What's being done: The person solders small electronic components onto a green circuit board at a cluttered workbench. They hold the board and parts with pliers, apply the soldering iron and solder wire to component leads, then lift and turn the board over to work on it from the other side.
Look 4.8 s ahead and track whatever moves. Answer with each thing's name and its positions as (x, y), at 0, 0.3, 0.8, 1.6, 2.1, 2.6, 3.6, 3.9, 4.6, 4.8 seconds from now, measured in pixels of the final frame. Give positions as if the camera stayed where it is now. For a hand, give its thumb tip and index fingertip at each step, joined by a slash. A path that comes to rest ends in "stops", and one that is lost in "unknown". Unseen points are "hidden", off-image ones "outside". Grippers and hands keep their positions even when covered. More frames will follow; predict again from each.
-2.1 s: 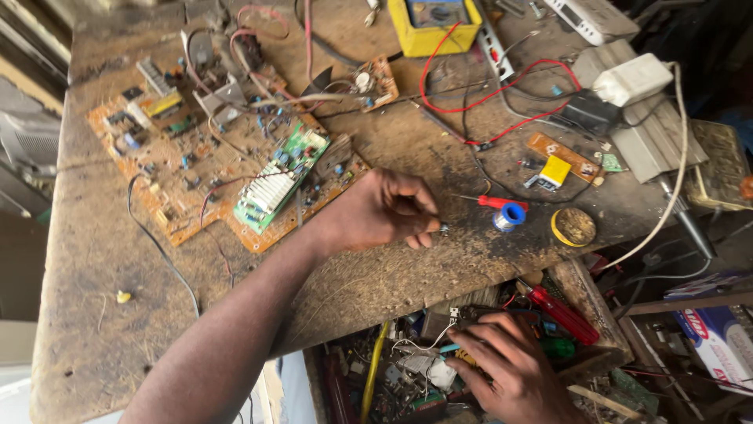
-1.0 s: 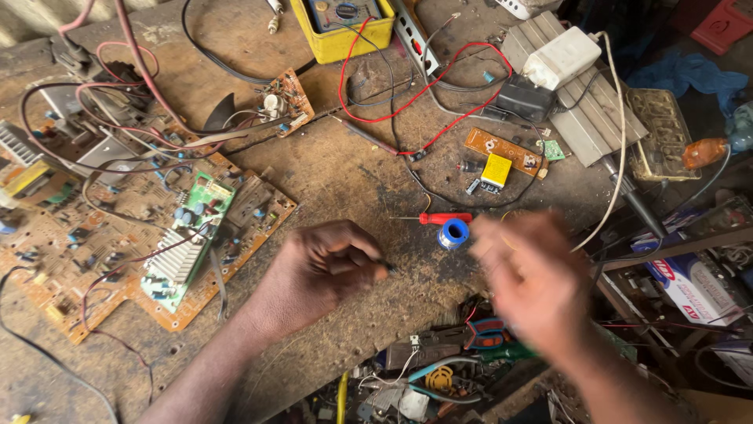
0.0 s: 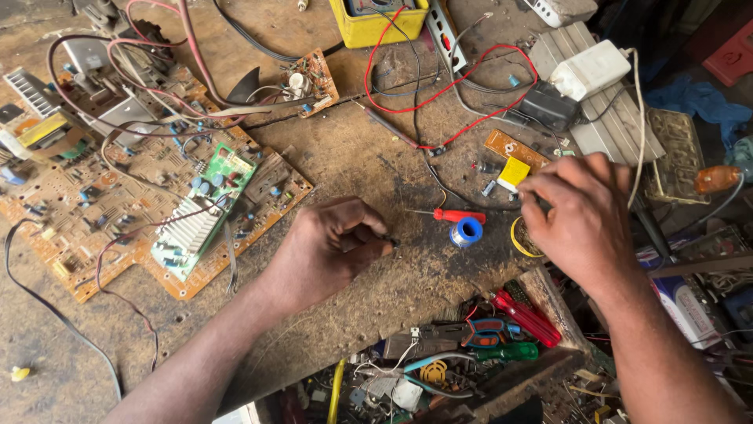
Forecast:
small black capacitor: (389, 241) (409, 240) hidden hidden (432, 233) (430, 236) (412, 248) (409, 253) (419, 245) (424, 247)
black capacitor with silver top: (488, 187) (488, 187) (488, 187) (495, 181) (520, 194) (520, 194) (520, 194) (505, 210) (492, 258) (472, 259)
small black capacitor: (516, 197) (511, 199) (501, 203) (503, 209) stops
left hand: (387, 251)/(383, 240) (401, 247)/(401, 232) (408, 230)/(397, 221) (411, 232)/(410, 206) (414, 241)/(424, 229) (413, 244)/(424, 229) (401, 256)/(408, 244) (399, 263)/(406, 253) (395, 248)/(419, 245) (406, 255)/(429, 247)
right hand: (520, 199)/(521, 192) (467, 237)/(467, 204) (507, 213)/(509, 196) (499, 188)/(497, 172) (436, 245)/(456, 207) (445, 249)/(463, 218) (550, 191)/(557, 174) (510, 197)/(533, 187) (499, 262)/(512, 235) (482, 262)/(489, 240)

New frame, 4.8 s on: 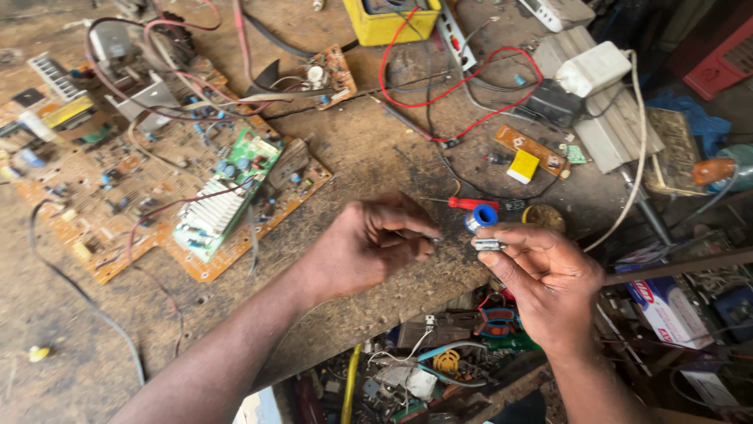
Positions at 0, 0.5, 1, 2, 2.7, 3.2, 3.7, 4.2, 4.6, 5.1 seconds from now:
round yellow flux tin: (542, 219) (542, 219) (542, 219) (494, 227) (438, 237) (548, 211) (543, 219) stops
soldering iron with black handle: (649, 214) (649, 214) (649, 214) (649, 214) (649, 214) (649, 214) (649, 214) (681, 217) (636, 223) (560, 278)
small black capacitor: (434, 240) hidden hidden (532, 185) stops
black capacitor with silver top: (487, 245) (438, 240) (433, 234) (433, 226) (427, 216) (425, 217) (418, 233) (420, 234) (422, 237) (425, 242)
left hand: (416, 249)/(439, 240) (426, 251)/(439, 240) (418, 252)/(431, 237) (431, 238)/(435, 221) (432, 228)/(431, 211) (429, 225)/(427, 216) (398, 234)/(414, 223) (414, 229)/(432, 213) (429, 229)/(444, 215) (437, 230)/(448, 217)
right hand: (490, 256)/(497, 234) (435, 255)/(450, 227) (495, 227)/(506, 212) (486, 247)/(517, 205) (434, 256)/(460, 206) (535, 230)/(575, 212) (644, 224)/(676, 210) (691, 259)/(694, 249) (646, 284)/(651, 275) (613, 281)/(622, 277)

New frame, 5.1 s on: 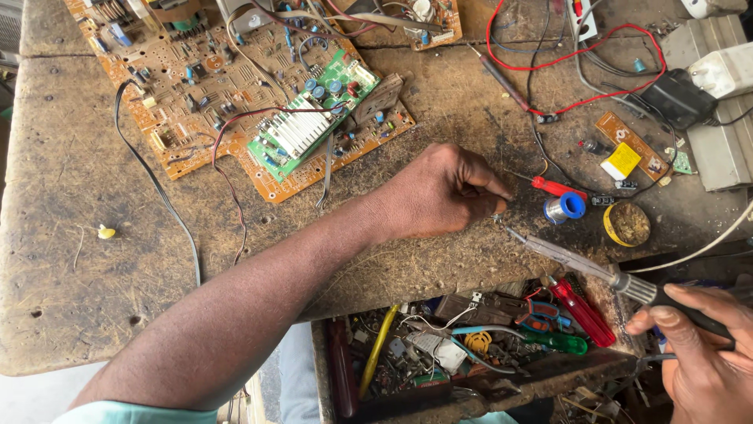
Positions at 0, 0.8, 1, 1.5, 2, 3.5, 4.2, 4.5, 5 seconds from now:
soldering iron with black handle: (635, 289) (625, 282) (624, 281) (620, 285) (624, 286) (626, 283) (622, 289) outside outside
black capacitor with silver top: (495, 217) (495, 220) (492, 218) (494, 218) (495, 219) (493, 216) (476, 217) (468, 217) (476, 203)
left hand: (494, 210)/(510, 199) (491, 212)/(506, 203) (492, 211)/(506, 201) (494, 211)/(506, 201) (497, 212)/(507, 201) (489, 210)/(507, 200) (473, 209)/(501, 203) (450, 215)/(480, 206) (462, 197)/(486, 190)
right hand: (660, 307)/(671, 305) (650, 303)/(662, 297) (649, 305)/(661, 290) (647, 308)/(654, 288) (650, 306)/(658, 300) (654, 302)/(659, 300) (639, 312)/(643, 295) outside outside

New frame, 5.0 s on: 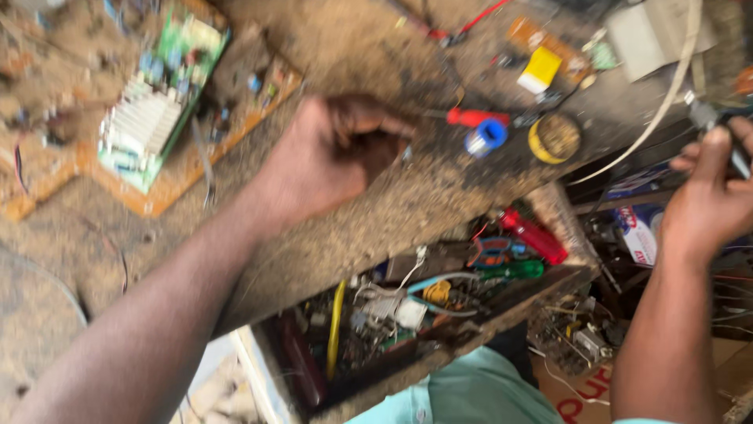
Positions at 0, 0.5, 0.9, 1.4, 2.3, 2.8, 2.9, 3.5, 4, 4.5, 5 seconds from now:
soldering iron with black handle: (706, 118) (697, 112) (687, 105) (669, 93) stops
needle-nose pliers with light blue handles: (414, 286) (414, 286) (415, 292) (431, 303) (484, 265) (458, 250) (455, 249) (445, 234) stops
black capacitor with silver top: (407, 151) (416, 132) (419, 130) (419, 131) (413, 132) (426, 146) (429, 148) (433, 155) stops
left hand: (392, 148)/(414, 135) (415, 128)/(436, 118) (408, 129)/(434, 112) (414, 136)/(434, 120) (401, 136)/(429, 121) (416, 145)/(439, 132) (417, 150)/(439, 137) (420, 161)/(446, 142) (421, 158)/(448, 144) stops
right hand: (716, 139)/(730, 123) (542, 250)/(549, 237) (440, 327)/(434, 286) (447, 315)/(434, 280) (512, 297)/(488, 252) (466, 270)/(443, 234) (460, 265)/(437, 232) (454, 250)/(430, 222) (455, 248)/(430, 218) stops

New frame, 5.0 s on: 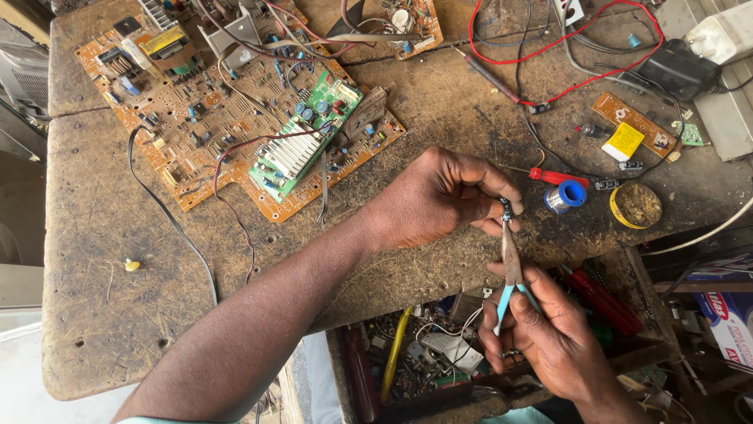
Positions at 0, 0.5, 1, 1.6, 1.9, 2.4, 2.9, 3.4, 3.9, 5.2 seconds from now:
needle-nose pliers with light blue handles: (513, 281) (518, 282) (516, 278) (515, 278) (516, 278) (516, 280) (518, 337) (485, 335) stops
black capacitor with silver top: (506, 208) (505, 204) (505, 207) (504, 209) (505, 210) (502, 210) (502, 201) (502, 195) hidden (507, 224)
left hand: (496, 210)/(519, 203) (496, 204)/(517, 198) (498, 207)/(518, 197) (497, 208)/(515, 199) (498, 208)/(516, 201) (494, 208)/(511, 200) (490, 203)/(518, 195) (499, 205)/(510, 194) (500, 215)/(502, 204) (499, 250)/(520, 181)
right hand: (520, 298)/(493, 267) (523, 300)/(499, 268) (520, 297)/(498, 264) (520, 298)/(498, 266) (521, 298)/(497, 266) (522, 294)/(495, 268) (513, 346)/(502, 311) (494, 353)/(492, 321) (526, 305)/(538, 280) (519, 235)/(521, 215)

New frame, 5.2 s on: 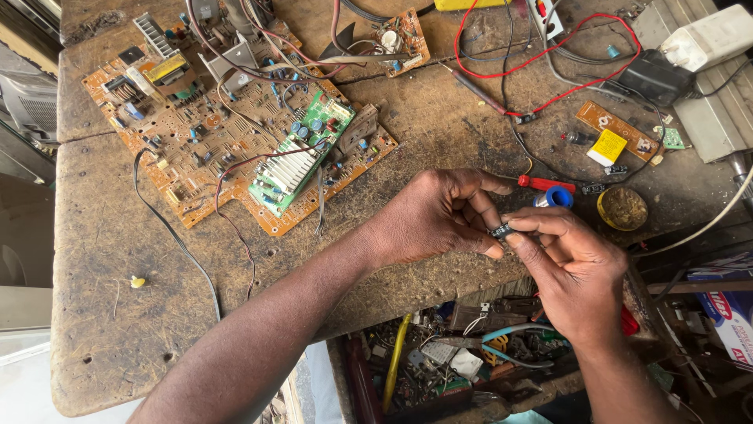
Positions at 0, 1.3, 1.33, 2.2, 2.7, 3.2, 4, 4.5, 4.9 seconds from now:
round yellow flux tin: (621, 208) (621, 208) (621, 208) (621, 208) (621, 208) (621, 208) (621, 208) (611, 210) (515, 207)
black capacitor with silver top: (501, 231) (488, 237) (498, 235) (572, 141) stops
stubby black capacitor: (525, 119) (525, 119) (525, 119) (525, 119) (520, 118) (508, 192) (504, 210) (503, 206) (499, 195)
left hand: (495, 256)/(512, 188) (476, 257)/(494, 204) (475, 255)/(491, 203) (464, 186)/(452, 178) (471, 185)/(457, 179) (494, 209)/(509, 186) (494, 209)/(511, 197) (493, 212)/(503, 197) (495, 210)/(502, 190)
right hand: (514, 241)/(515, 221) (506, 244)/(503, 230) (518, 239)/(515, 227) (583, 138)/(589, 119) (531, 124)/(530, 110) (514, 211)/(523, 186) (608, 228)/(678, 192) (590, 234)/(657, 188) (501, 230)/(553, 178)

